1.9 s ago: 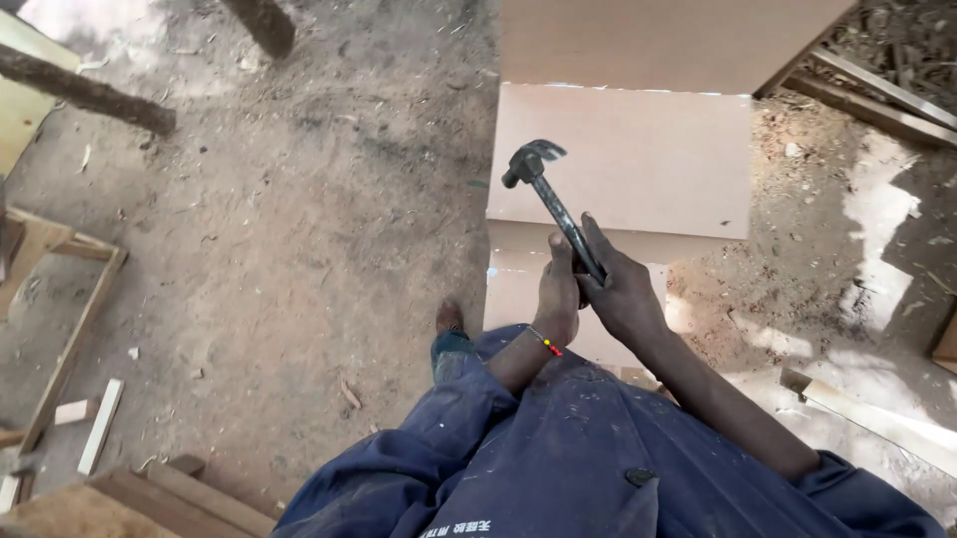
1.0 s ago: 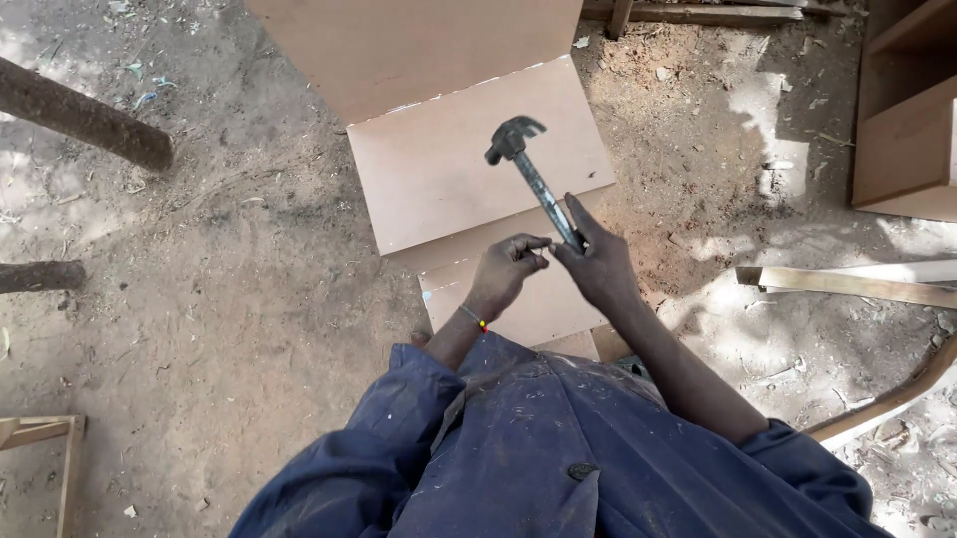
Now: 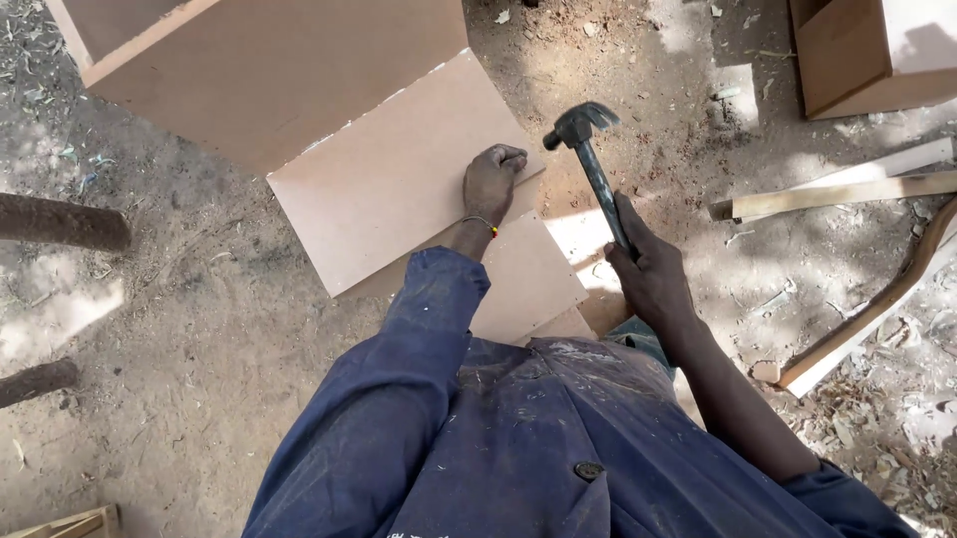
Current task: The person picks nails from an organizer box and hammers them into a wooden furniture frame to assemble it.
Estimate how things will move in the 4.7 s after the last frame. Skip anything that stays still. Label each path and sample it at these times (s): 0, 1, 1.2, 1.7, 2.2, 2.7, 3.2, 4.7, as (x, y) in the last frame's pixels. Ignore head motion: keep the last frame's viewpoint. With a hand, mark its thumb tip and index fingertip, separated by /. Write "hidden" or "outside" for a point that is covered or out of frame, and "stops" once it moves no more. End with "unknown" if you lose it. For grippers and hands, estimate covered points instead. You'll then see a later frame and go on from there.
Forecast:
claw hammer: (607, 205) (577, 204) (587, 194) (604, 185) (564, 217) (564, 189) (570, 182) (534, 221)
left hand: (524, 160)/(527, 155) (523, 166)/(527, 162) (526, 166)/(529, 164) (519, 197)/(497, 143) (514, 191)/(494, 143) (516, 192)/(495, 142) (544, 174)/(531, 163) (429, 210)/(431, 205)
right hand: (611, 247)/(619, 196) (589, 242)/(579, 205) (583, 239)/(578, 214) (591, 231)/(596, 191) (573, 241)/(579, 239) (576, 233)/(571, 202) (565, 232)/(577, 182) (541, 256)/(545, 213)

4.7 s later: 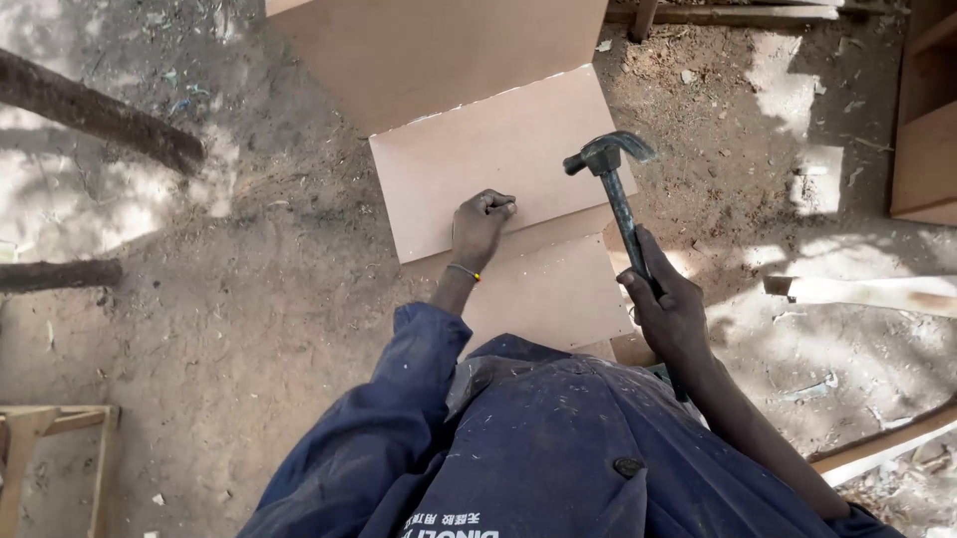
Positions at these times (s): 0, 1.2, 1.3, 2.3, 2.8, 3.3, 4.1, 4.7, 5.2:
claw hammer: (631, 242) (577, 250) (583, 220) (594, 226) (561, 262) (549, 230) (514, 217) (497, 212) (486, 216)
small metal nail: hidden hidden hidden hidden hidden hidden (524, 258) (402, 187) (404, 193)
left hand: (517, 208)/(519, 204) (515, 221)/(516, 208) (522, 234)/(506, 198) (514, 244)/(497, 192) (512, 240)/(494, 191) (537, 226)/(572, 254) (522, 260)/(523, 256) (401, 182)/(402, 185) (404, 192)/(409, 197)
right hand: (630, 277)/(644, 237) (586, 282)/(580, 264) (594, 268)/(589, 237) (590, 278)/(595, 240) (578, 284)/(586, 283) (544, 266)/(552, 208) (520, 250)/(513, 195) (505, 239)/(499, 193) (496, 237)/(484, 195)

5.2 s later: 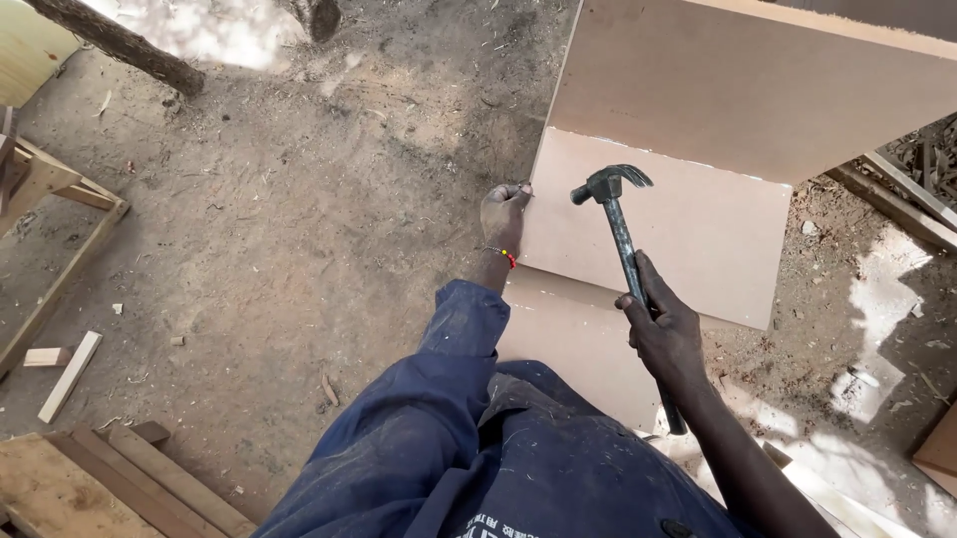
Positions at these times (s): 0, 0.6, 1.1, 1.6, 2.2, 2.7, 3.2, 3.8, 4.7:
claw hammer: (631, 275) (612, 265) (599, 240) (598, 226) (584, 237) (584, 226) (595, 227) (600, 237) (767, 328)
left hand: (528, 187)/(527, 193) (528, 193)/(526, 201) (532, 194)/(529, 198) (533, 196)/(529, 199) (505, 187)/(504, 192) (499, 185)/(503, 191) (499, 185)/(502, 188) (512, 208)/(512, 211) (728, 331)/(715, 332)
right hand: (630, 299)/(641, 255) (615, 289)/(620, 247) (603, 267)/(602, 233) (600, 256)/(593, 241) (590, 266)/(585, 248) (592, 262)/(588, 255) (589, 263)/(589, 261) (599, 278)/(603, 228) (742, 349)/(791, 315)

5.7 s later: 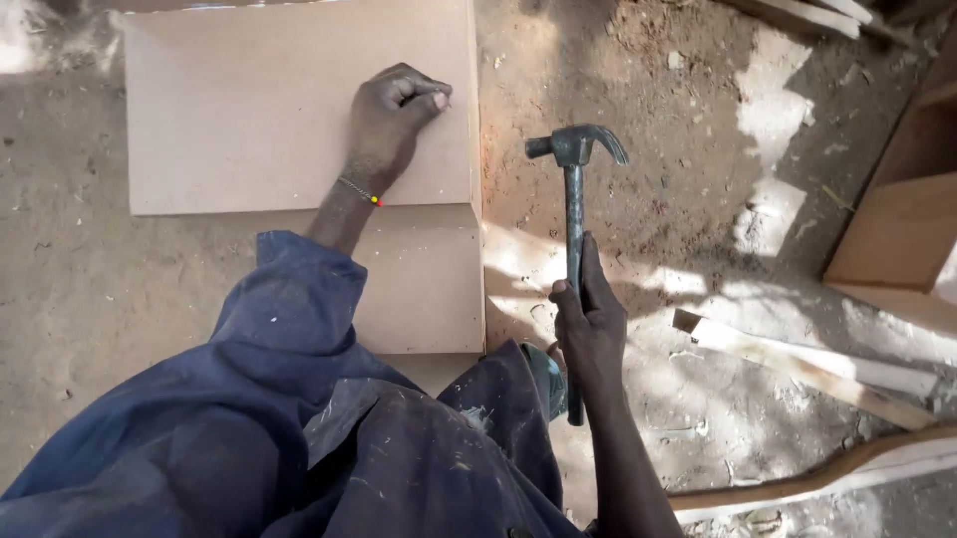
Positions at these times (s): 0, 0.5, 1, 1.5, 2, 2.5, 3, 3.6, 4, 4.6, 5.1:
claw hammer: (574, 251) (564, 208) (562, 202) (533, 168) (558, 121) (551, 168) (529, 181) (559, 315) (548, 329) (522, 240) (487, 163)
small metal nail: (447, 100) (456, 109) (456, 121) (457, 115) (449, 123) hidden hidden hidden hidden hidden hidden
small metal nail: hidden hidden hidden hidden hidden hidden (387, 67) (399, 55) (390, 55) (435, 31) (445, 34)
left hand: (441, 94)/(444, 97) (448, 108)/(454, 112) (452, 115)/(460, 120) (455, 120)/(456, 122) (378, 96)/(398, 56) (382, 74)/(389, 45) (386, 71)/(389, 33) (395, 56)/(400, 42) (383, 51)/(401, 54) (435, 34)/(444, 30) (442, 45)/(450, 38)
right hand: (560, 278)/(590, 235) (557, 256)/(572, 190) (558, 253)/(567, 184) (538, 232)/(532, 163) (553, 211)/(557, 140) (532, 233)/(523, 176) (529, 236)/(531, 175) (532, 346)/(574, 298) (516, 352)/(564, 307) (485, 267)/(523, 217) (452, 193)/(477, 122)

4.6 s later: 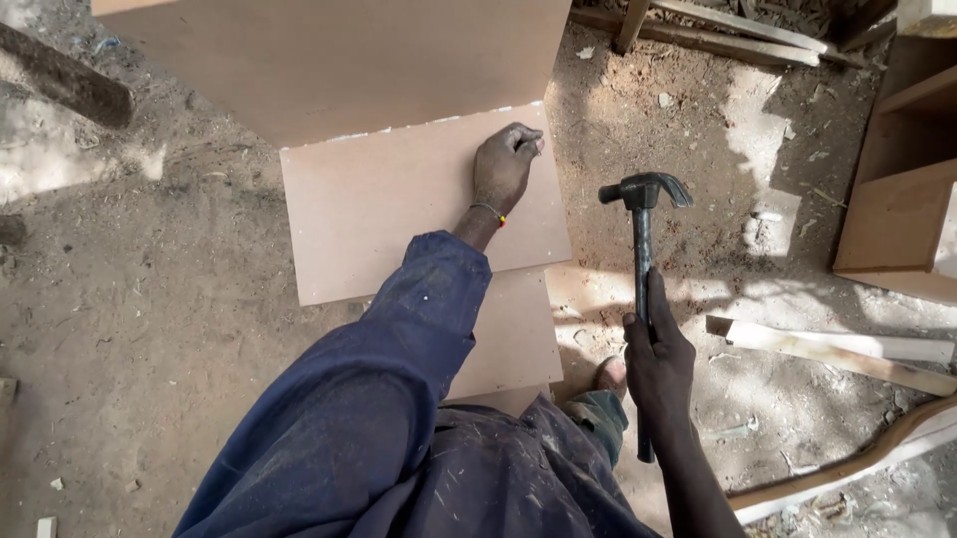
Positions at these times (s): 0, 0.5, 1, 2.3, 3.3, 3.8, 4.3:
claw hammer: (644, 291) (617, 241) (602, 196) (599, 215) (474, 252) (462, 273) (479, 250)
left hand: (541, 144)/(543, 139) (543, 150)/(548, 144) (536, 156)/(537, 128) (506, 146)/(503, 112) (387, 296)/(402, 243) (405, 332)/(408, 277) (483, 329)/(482, 305)
right hand: (632, 318)/(655, 277) (610, 268)/(626, 219) (602, 238)/(602, 185) (586, 251)/(588, 213) (439, 338)/(463, 301) (376, 520)/(406, 477) outside

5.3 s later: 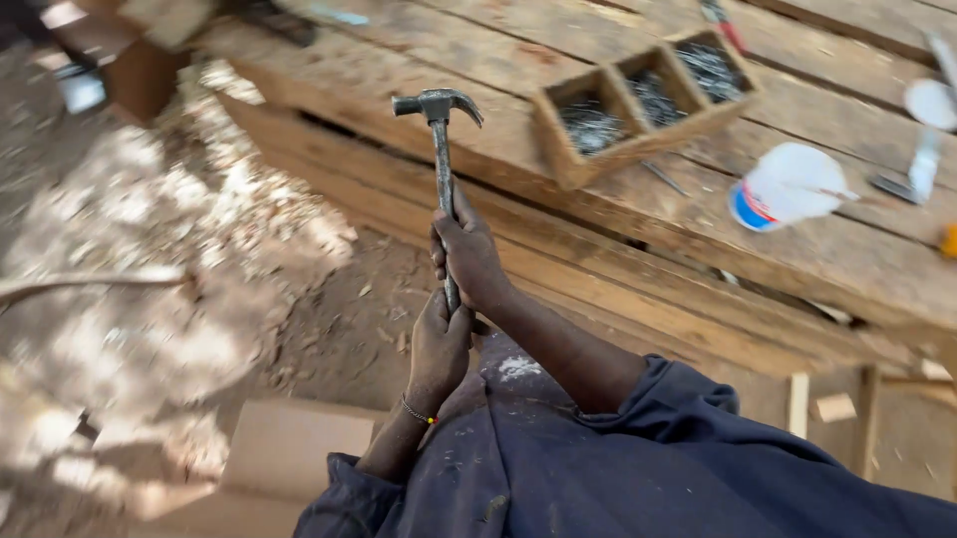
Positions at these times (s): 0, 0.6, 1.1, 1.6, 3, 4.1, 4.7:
claw hammer: (446, 194) (635, 189) (724, 240) (815, 153) (423, 258) outside outside
left hand: (465, 304)/(466, 314) (600, 243)/(593, 251) (675, 181)/(673, 185) (690, 77)/(692, 61) (415, 284)/(414, 277) outside outside
right hand: (435, 212)/(447, 181) (620, 203)/(631, 171) (714, 247)/(730, 218) (799, 158)/(814, 133) (429, 287)/(400, 221) outside outside

